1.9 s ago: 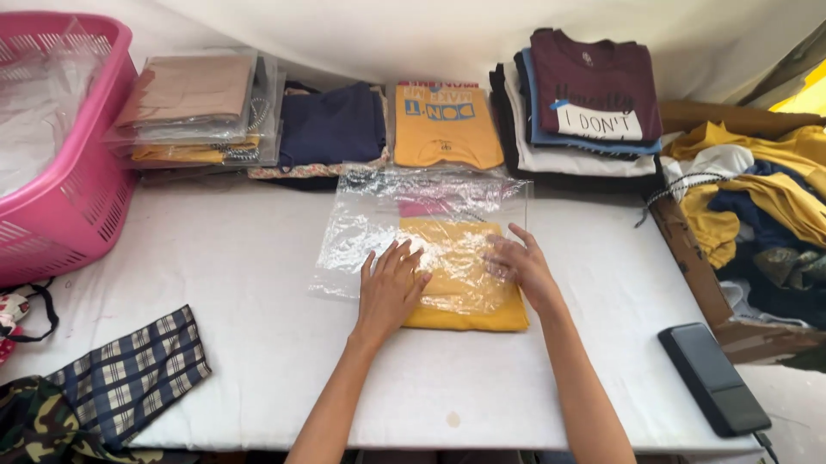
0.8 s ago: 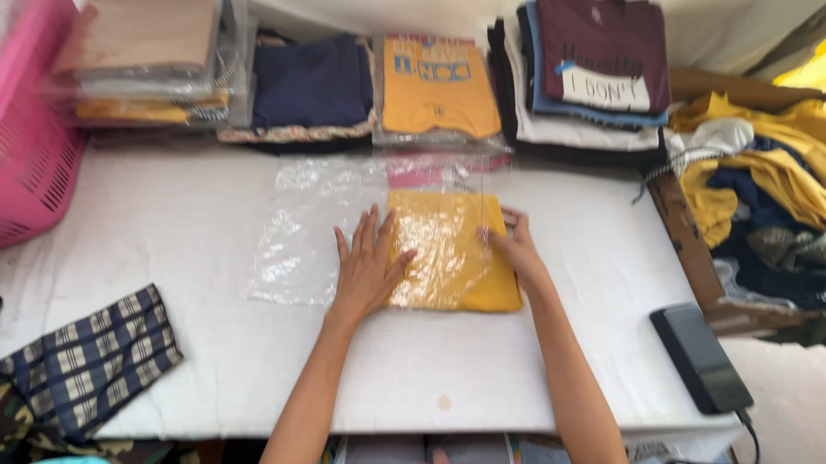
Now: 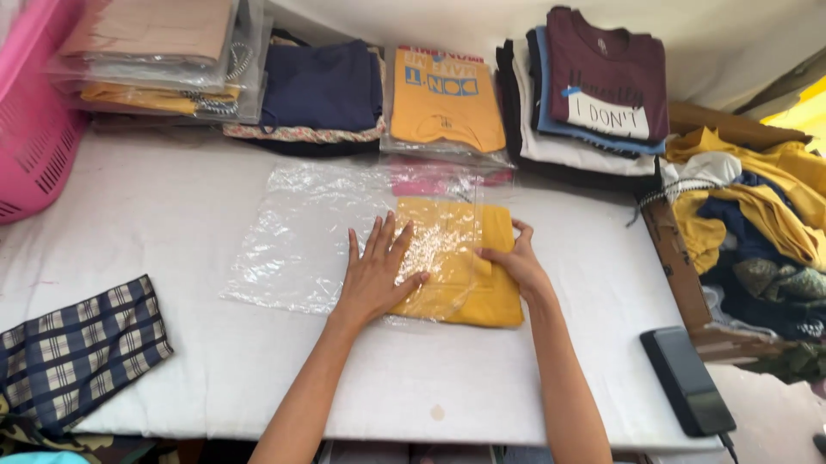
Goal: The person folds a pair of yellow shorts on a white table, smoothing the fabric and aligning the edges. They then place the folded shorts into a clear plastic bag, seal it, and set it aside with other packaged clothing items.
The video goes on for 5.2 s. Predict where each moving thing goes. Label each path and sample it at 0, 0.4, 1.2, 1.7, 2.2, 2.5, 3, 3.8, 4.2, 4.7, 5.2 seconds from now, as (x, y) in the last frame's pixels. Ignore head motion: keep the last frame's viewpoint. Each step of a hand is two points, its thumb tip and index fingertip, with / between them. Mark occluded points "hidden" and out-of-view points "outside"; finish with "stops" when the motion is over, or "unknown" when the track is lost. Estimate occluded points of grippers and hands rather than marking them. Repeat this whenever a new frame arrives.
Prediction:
yellow shorts with striped drawstring: (456, 262) (460, 267) (471, 272) (576, 269) (471, 283) (451, 289) (455, 281) (461, 281) (475, 272) (482, 258) (467, 268)
clear plastic bag: (361, 241) (354, 243) (339, 259) (337, 267) (323, 260) (323, 260) (323, 260) (323, 260) (323, 260) (318, 248) (322, 249)
left hand: (428, 275)/(406, 222) (420, 266)/(398, 219) (414, 270)/(399, 226) (423, 274)/(421, 241) (416, 243)/(439, 250) (427, 264)/(427, 254) (428, 269)/(420, 252) (424, 275)/(383, 245) (402, 239)/(386, 224) (403, 259)/(395, 242) (401, 244)/(398, 232)
right hand: (478, 248)/(512, 221) (481, 272)/(501, 249) (473, 294)/(459, 271) (598, 240)/(586, 230) (450, 251)/(460, 237) (420, 225)/(419, 195) (433, 244)/(430, 232) (427, 275)/(437, 250) (458, 273)/(462, 244) (481, 252)/(485, 232) (468, 260)/(474, 243)

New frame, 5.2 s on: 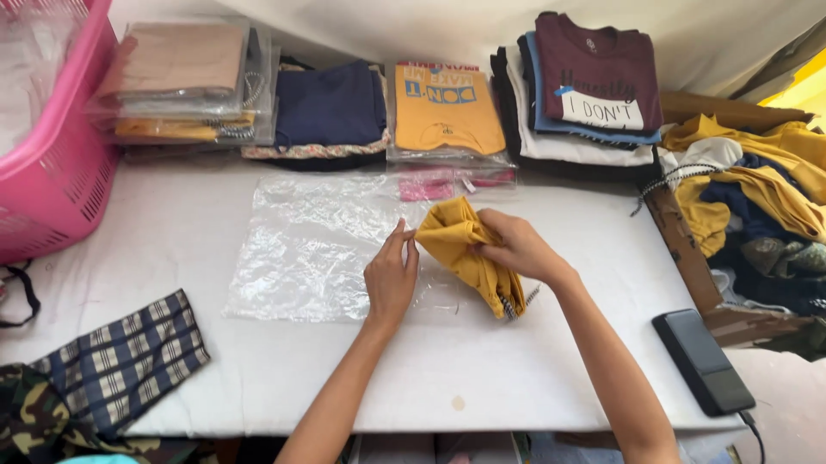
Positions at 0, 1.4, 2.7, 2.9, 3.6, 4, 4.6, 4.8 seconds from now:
yellow shorts with striped drawstring: (472, 254) (469, 215) (471, 271) (478, 265) (473, 257) (464, 252) (445, 247) (450, 255)
clear plastic bag: (338, 247) (476, 159) (467, 249) (469, 258) (468, 261) (470, 258) (467, 263) (468, 270)
left hand: (411, 241)/(408, 229) (415, 213)/(412, 187) (399, 241)/(384, 215) (412, 254)/(395, 227) (405, 254)/(386, 222) (459, 299)/(449, 251) (487, 354)/(509, 322) (497, 361)/(508, 333)
right hand: (475, 250)/(479, 234) (488, 191)/(486, 174) (444, 299)/(445, 261) (446, 300)/(446, 248) (432, 291)/(420, 257) (446, 296)/(443, 251) (431, 293)/(431, 251) (435, 302)/(439, 257)

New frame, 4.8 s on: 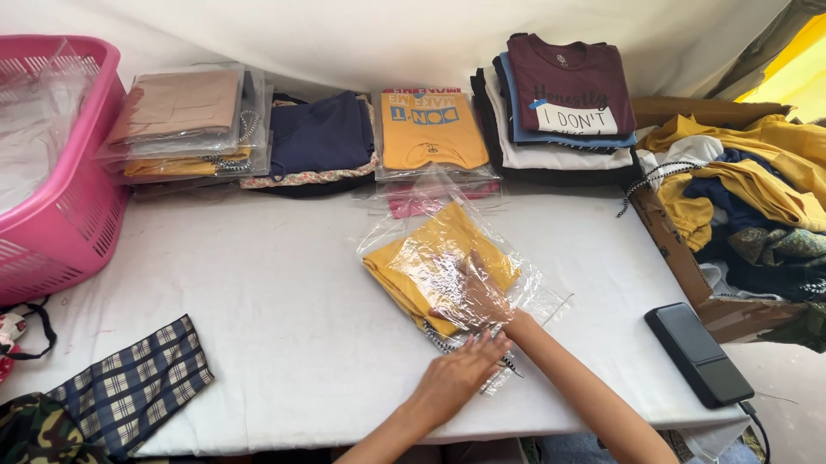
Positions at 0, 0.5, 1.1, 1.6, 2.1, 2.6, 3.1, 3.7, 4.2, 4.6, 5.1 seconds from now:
yellow shorts with striped drawstring: (441, 266) (433, 260) (415, 272) (407, 260) (411, 262) (416, 259) (416, 267) (419, 275) (419, 275) (419, 275) (422, 267)
clear plastic bag: (458, 277) (458, 278) (446, 291) (444, 279) (448, 284) (455, 286) (456, 277) stops
left hand: (491, 363)/(501, 335) (436, 358)/(447, 348) (373, 299)/(356, 256) (339, 278)/(330, 259) (370, 299)/(359, 262) (370, 266)/(369, 244) (369, 266)/(354, 250) (425, 279)/(408, 239) (413, 263)/(412, 236) (478, 348)/(469, 288) (470, 344)/(486, 327)
right hand: (431, 312)/(432, 268) (438, 300)/(435, 265) (427, 316)/(416, 272) (423, 299)/(409, 262) (428, 300)/(417, 261) (524, 329)/(502, 315) (542, 239)/(555, 210) (416, 282)/(429, 235) (441, 260)/(440, 240) (436, 255)/(433, 225) (461, 225)/(464, 214)

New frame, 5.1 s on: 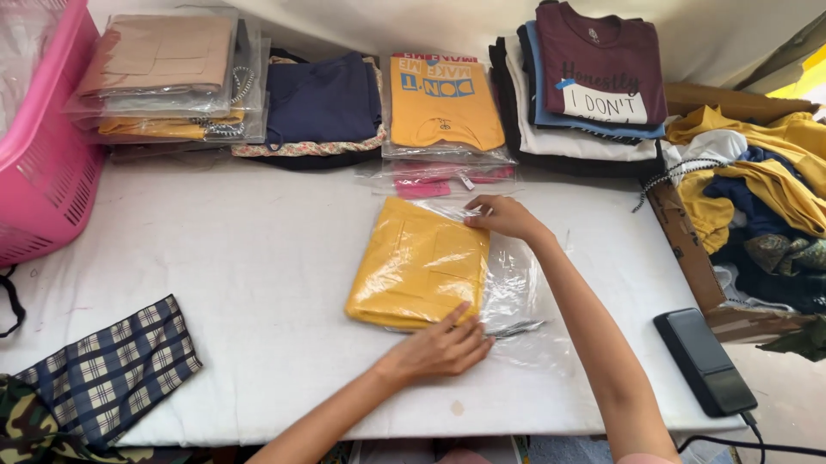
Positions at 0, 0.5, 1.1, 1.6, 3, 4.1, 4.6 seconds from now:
yellow shorts with striped drawstring: (421, 264) (411, 256) (420, 251) (419, 252) (418, 248) (447, 207) (439, 206)
clear plastic bag: (456, 277) (451, 300) (457, 292) (456, 295) (448, 291) (454, 211) (445, 206)
left hand: (470, 352)/(488, 334) (430, 353)/(426, 303) (409, 323)/(375, 297) (420, 329)/(359, 295) (397, 331)/(348, 284) (367, 226)/(329, 171) (366, 220)/(323, 162)
right hand: (465, 219)/(468, 205) (464, 261)/(462, 224) (507, 234)/(510, 217) (502, 251)/(506, 258) (517, 265)/(506, 243) (539, 187)/(552, 177) (531, 190)/(536, 167)

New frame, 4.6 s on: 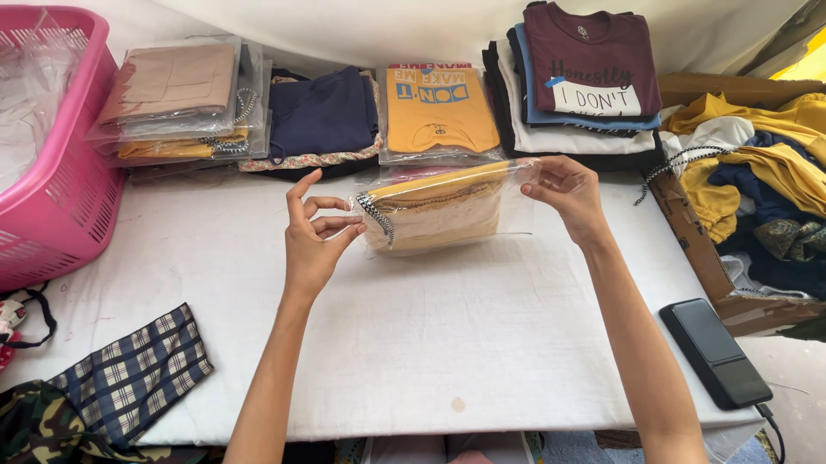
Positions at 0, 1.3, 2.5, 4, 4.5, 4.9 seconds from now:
yellow shorts with striped drawstring: (434, 209) (425, 256) (425, 256) (425, 256) (430, 260) (429, 263)
clear plastic bag: (439, 209) (429, 256) (429, 256) (429, 256) (435, 261) (433, 263)
left hand: (363, 226)/(320, 173) (340, 283)/(363, 276) (411, 263)/(399, 232) (365, 258)/(343, 242) (376, 272)/(340, 238) (374, 271)/(348, 234)
right hand: (525, 189)/(528, 166) (538, 258)/(519, 260) (452, 242)/(440, 223) (492, 230)/(497, 218) (491, 236)/(504, 222) (442, 259)/(455, 220)

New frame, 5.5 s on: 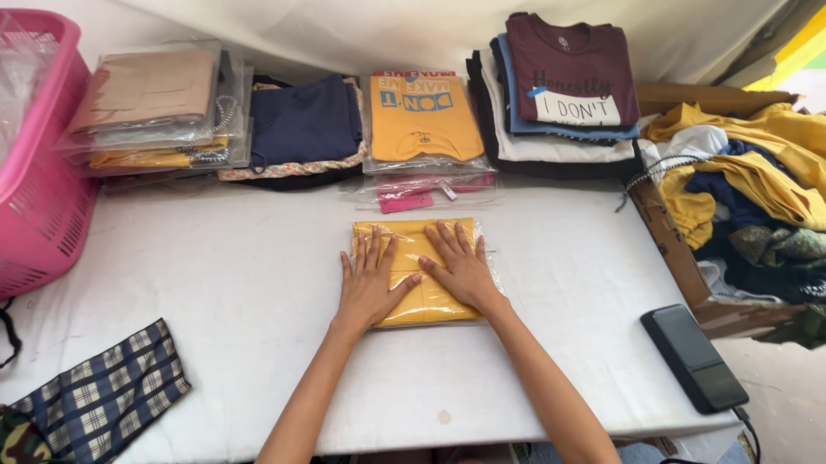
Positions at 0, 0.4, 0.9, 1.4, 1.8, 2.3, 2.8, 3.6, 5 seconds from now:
yellow shorts with striped drawstring: (419, 272) (419, 272) (419, 272) (428, 273) (432, 268) (426, 260) (290, 71) (155, 98) (150, 90)
clear plastic bag: (423, 272) (423, 272) (423, 272) (432, 274) (436, 269) (430, 261) (293, 73) (156, 99) (153, 92)
left hand: (418, 278)/(391, 236) (419, 282)/(392, 240) (351, 275)/(321, 257) (371, 272)/(374, 274) (383, 258)/(389, 268) (395, 247)/(392, 246) (266, 71)/(256, 75) (160, 107)/(147, 124) (254, 162)/(251, 136)
right hand: (420, 265)/(427, 228) (418, 268)/(430, 231) (502, 253)/(503, 251) (487, 273)/(494, 251) (489, 271)/(496, 250) (496, 257)/(511, 238) (495, 253)/(509, 237) (482, 267)/(499, 243) (484, 269)/(495, 245)

